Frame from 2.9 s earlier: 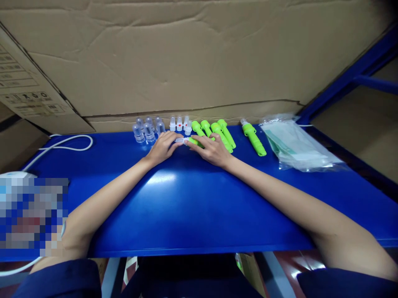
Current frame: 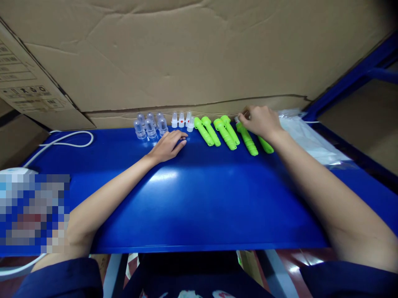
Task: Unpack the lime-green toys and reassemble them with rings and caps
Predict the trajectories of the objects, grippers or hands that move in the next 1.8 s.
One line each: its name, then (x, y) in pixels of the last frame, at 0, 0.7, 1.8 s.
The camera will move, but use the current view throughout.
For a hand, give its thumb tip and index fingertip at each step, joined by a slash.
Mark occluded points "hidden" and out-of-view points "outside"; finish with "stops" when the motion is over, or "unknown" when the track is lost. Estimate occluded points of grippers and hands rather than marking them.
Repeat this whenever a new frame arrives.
right hand: (238, 115)/(240, 117) (230, 121)/(232, 121) (227, 127)/(229, 123)

